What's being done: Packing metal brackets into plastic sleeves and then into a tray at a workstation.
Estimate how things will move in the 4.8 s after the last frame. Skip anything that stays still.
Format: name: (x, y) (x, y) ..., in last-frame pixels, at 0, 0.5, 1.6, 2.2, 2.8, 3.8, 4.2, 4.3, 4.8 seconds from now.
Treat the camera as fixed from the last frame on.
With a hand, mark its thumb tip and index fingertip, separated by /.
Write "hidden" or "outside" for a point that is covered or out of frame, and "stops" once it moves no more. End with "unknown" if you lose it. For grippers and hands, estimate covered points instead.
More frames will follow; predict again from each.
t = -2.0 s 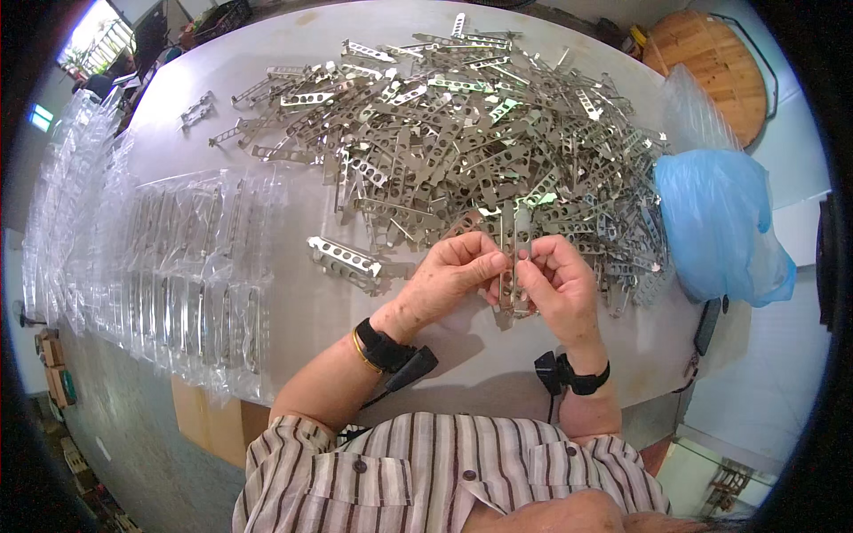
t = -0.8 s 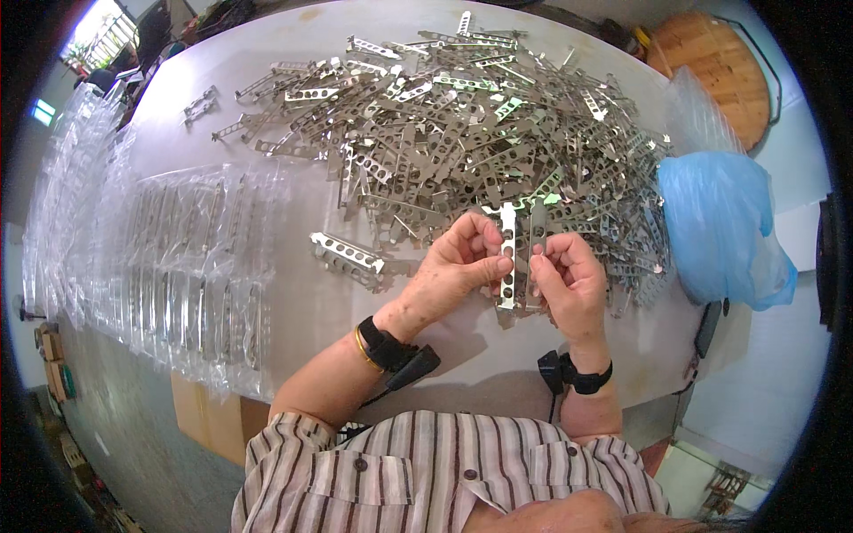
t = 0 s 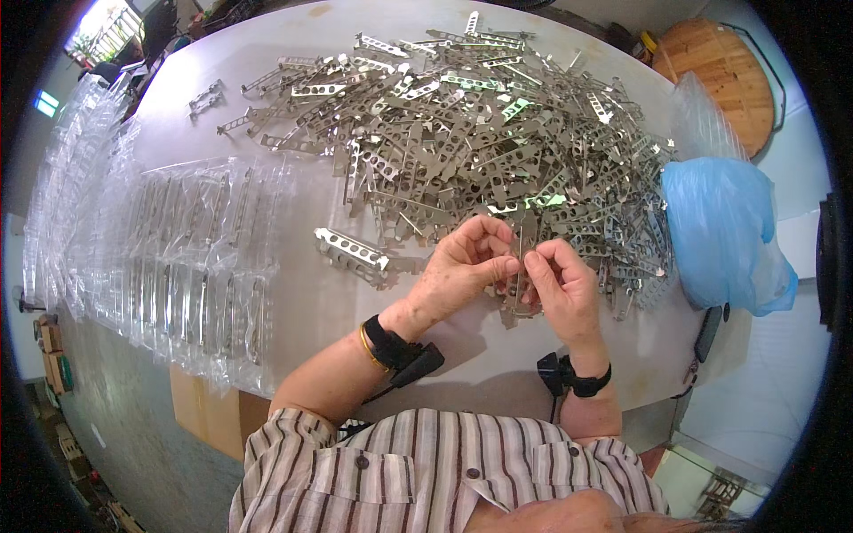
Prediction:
pair of perforated metal brackets: (520, 261) (521, 262) (551, 246) (541, 248) (542, 254) (511, 256) (511, 254) (507, 256) (517, 252)
clear plastic sleeve: hidden hidden hidden hidden hidden (759, 256) (762, 257) (767, 260) (614, 203)
left hand: (516, 260)/(511, 237) (519, 269)/(519, 254) (523, 272)/(525, 244) (512, 257)/(515, 246) (517, 268)/(517, 255) (512, 266)/(509, 276) (513, 266)/(511, 274) (512, 269)/(510, 276) (516, 254)/(529, 257)
right hand: (531, 256)/(530, 265) (532, 257)/(541, 275) (580, 242)/(578, 234) (567, 249)/(571, 236) (560, 252)/(562, 240) (754, 266)/(761, 261) (758, 270)/(761, 267) (766, 274)/(769, 270) (628, 247)/(630, 245)

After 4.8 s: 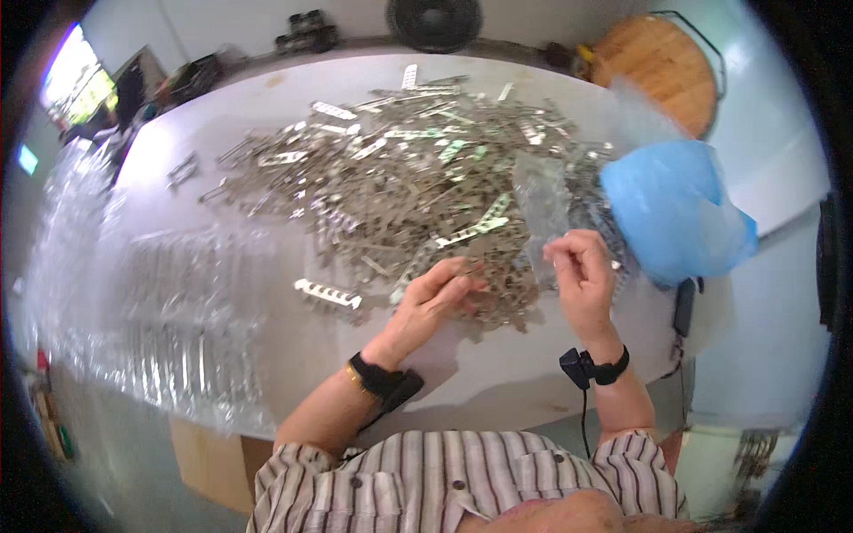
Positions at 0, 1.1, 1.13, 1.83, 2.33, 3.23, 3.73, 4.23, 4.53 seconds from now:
pair of perforated metal brackets: (465, 274) (468, 282) (465, 278) (453, 268) stops
clear plastic sleeve: (542, 213) (516, 251) (520, 247) (518, 245) (520, 243) (516, 247) (517, 252) (517, 249) (509, 256)
left hand: (464, 276)/(478, 277) (466, 289)/(477, 290) (462, 283)/(475, 284) (450, 271)/(464, 277) (447, 269)/(462, 273) (454, 271)/(468, 270) (456, 274)/(469, 269) stops
right hand: (564, 248)/(565, 245) (551, 221)/(553, 218) (563, 214)/(564, 212) (567, 226)/(574, 227) (571, 227)/(578, 227) (559, 237)/(568, 234) (556, 250)/(569, 244) (560, 245)/(573, 242) (540, 257)/(556, 250)

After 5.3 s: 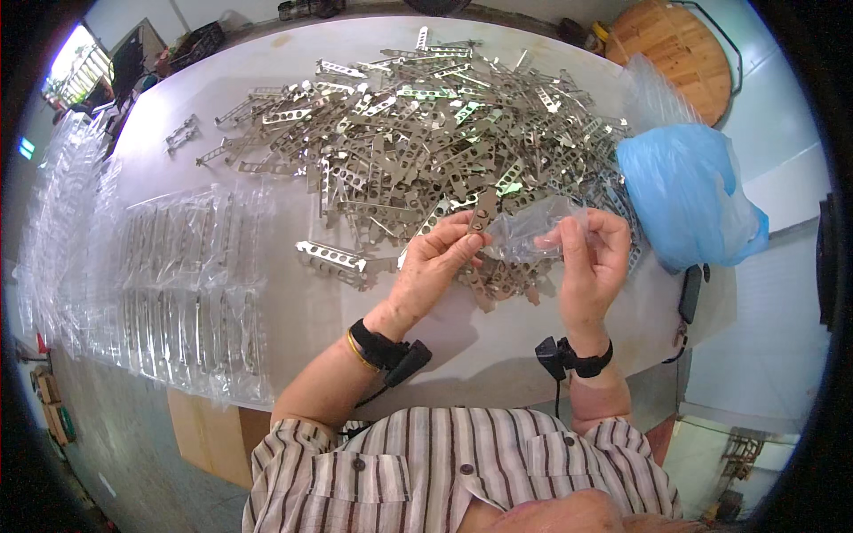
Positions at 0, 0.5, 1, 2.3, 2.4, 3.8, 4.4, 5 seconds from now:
pair of perforated metal brackets: (478, 227) (481, 230) (491, 242) (473, 230) stops
clear plastic sleeve: (534, 228) (545, 221) (537, 228) (544, 218) (548, 215) (554, 230) (558, 243) (573, 231)
left hand: (474, 237)/(487, 232) (475, 241)/(486, 238) (491, 255)/(499, 251) (472, 239)/(482, 240) (471, 236)/(481, 238) (472, 236)/(485, 238) stops
right hand: (567, 227)/(579, 219) (595, 209)/(600, 208) (570, 216)/(577, 213) (549, 220)/(548, 224) (553, 218)/(552, 222) (551, 235)/(565, 232) (523, 239)/(527, 236) (543, 224)/(549, 237)

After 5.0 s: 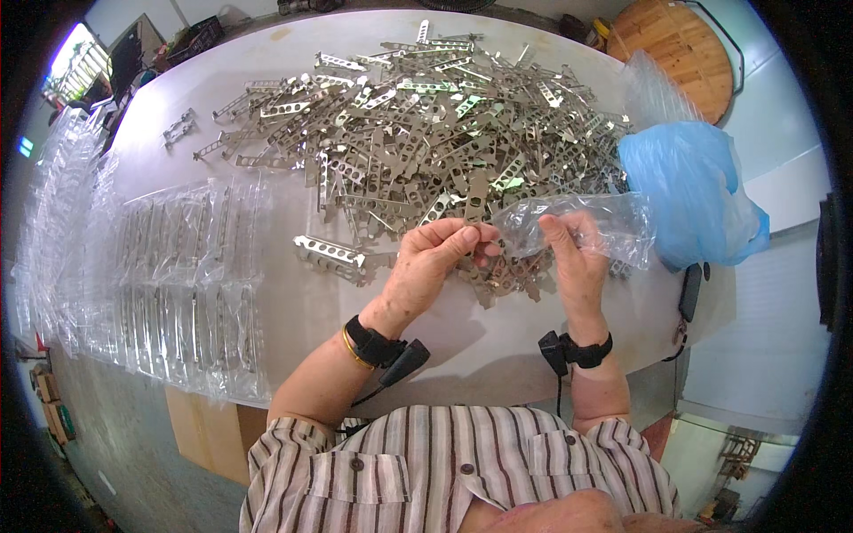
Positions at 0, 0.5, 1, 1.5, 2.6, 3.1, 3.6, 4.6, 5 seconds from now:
pair of perforated metal brackets: (473, 223) (480, 230) (484, 232) (481, 240) (496, 254) (498, 256) (496, 255) (498, 255) (502, 263)
clear plastic sleeve: (574, 228) (560, 230) (565, 228) (593, 217) (597, 217) (588, 226) (588, 229) (588, 219) (583, 229)
left hand: (470, 231)/(488, 235) (478, 239)/(498, 235) (481, 242)/(498, 241) (479, 244)/(492, 253) (494, 266)/(499, 276) (497, 272)/(500, 282) (497, 267)/(502, 275) (497, 269)/(502, 279) (502, 276)/(507, 285)
right hand: (544, 220)/(550, 234) (540, 225)/(530, 235) (530, 227)/(525, 227) (572, 209)/(566, 217) (571, 214)/(569, 222) (553, 227)/(555, 232) (553, 237)/(554, 226) (579, 212)/(568, 219) (558, 230)/(554, 229)

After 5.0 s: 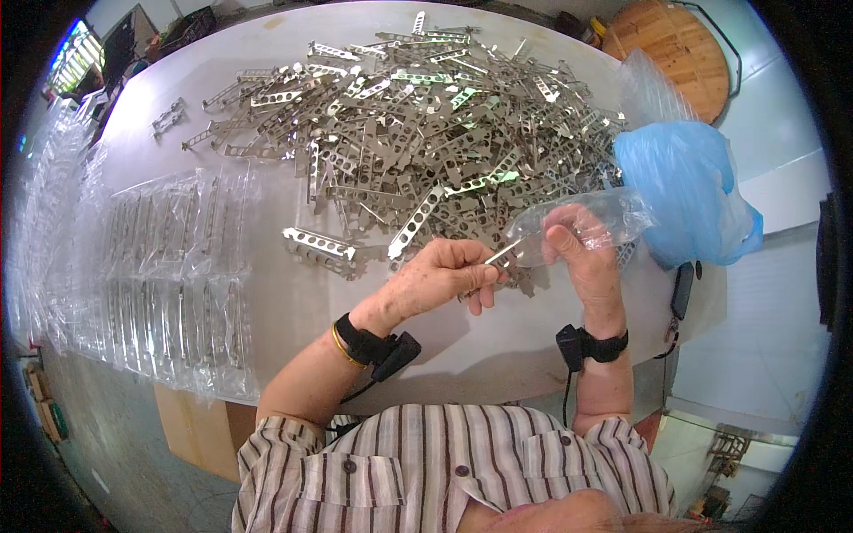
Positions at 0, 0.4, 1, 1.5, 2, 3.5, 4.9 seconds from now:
pair of perforated metal brackets: (496, 257) (494, 258) (499, 261) (503, 257) (520, 258) (517, 253) (515, 260)
clear plastic sleeve: (578, 224) (559, 235) (544, 237) (556, 232) (548, 247) (523, 250) (519, 257)
left hand: (495, 270)/(500, 279) (493, 270)/(497, 244) (494, 277)/(495, 268) (493, 275)/(495, 263) (496, 282)/(507, 241) (492, 280)/(497, 269) (493, 264)/(494, 264)
right hand: (553, 224)/(549, 223) (523, 258)/(526, 237) (501, 286)/(498, 256) (514, 252)/(518, 242) (500, 288)/(499, 264) (520, 278)/(511, 229) (536, 247)/(532, 247)

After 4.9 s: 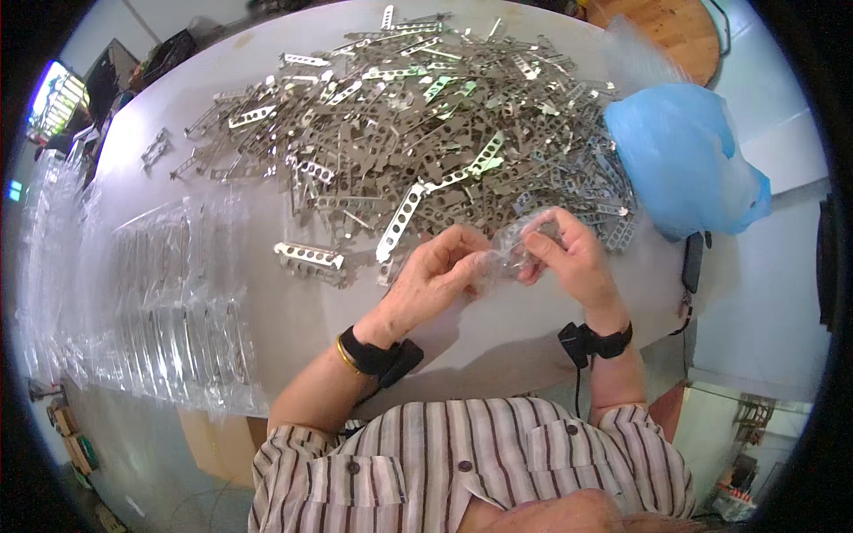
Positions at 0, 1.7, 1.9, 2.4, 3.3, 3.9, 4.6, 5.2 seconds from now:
pair of perforated metal brackets: (509, 252) (519, 243) (518, 244) (516, 243) (517, 223) (525, 219) (526, 227) (470, 220)
clear plastic sleeve: (513, 248) (524, 244) (522, 245) (520, 244) (522, 223) (530, 220) (529, 223) (472, 216)
left hand: (485, 258)/(487, 257) (486, 257)/(486, 241) (490, 265)/(492, 248) (490, 266)/(491, 238) (481, 252)/(484, 265) (472, 249)/(473, 256) (503, 249)/(494, 243) (448, 255)/(437, 250)
right hand: (530, 236)/(526, 236) (554, 234)/(553, 231) (545, 241)/(545, 228) (537, 244)/(533, 236) (518, 221)/(510, 228) (544, 208)/(526, 226) (510, 237)/(500, 249) (525, 227)/(514, 225)

